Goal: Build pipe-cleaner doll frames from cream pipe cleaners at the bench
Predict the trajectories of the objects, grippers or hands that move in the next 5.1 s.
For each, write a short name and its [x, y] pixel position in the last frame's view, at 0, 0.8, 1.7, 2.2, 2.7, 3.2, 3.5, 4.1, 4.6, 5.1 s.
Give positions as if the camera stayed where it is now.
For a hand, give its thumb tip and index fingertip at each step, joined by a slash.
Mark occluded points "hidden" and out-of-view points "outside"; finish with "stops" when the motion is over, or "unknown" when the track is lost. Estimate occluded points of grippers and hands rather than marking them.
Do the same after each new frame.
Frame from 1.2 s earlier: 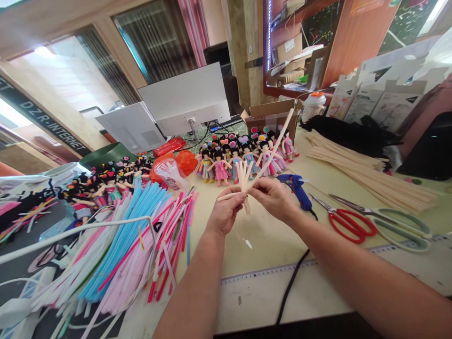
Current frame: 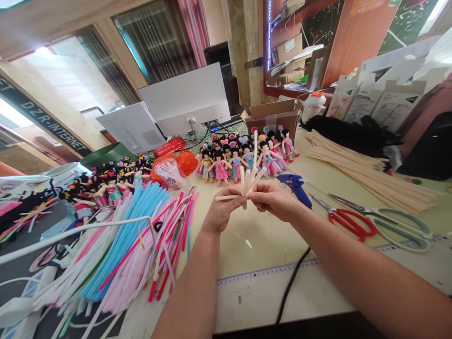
cream pipe-cleaner doll frame: [246, 191] [245, 195] [247, 193] [247, 192] [245, 190] [247, 190] [245, 188] [249, 189] [250, 183] [244, 187]
left hand: [247, 199]/[242, 198] [244, 190]/[242, 201] [249, 194]/[244, 194] [250, 194]/[245, 192] [248, 193]/[244, 193] [248, 194]/[246, 195] [246, 193]/[244, 193] [248, 195]/[247, 194] [248, 189]/[243, 197] [245, 189]/[243, 199]

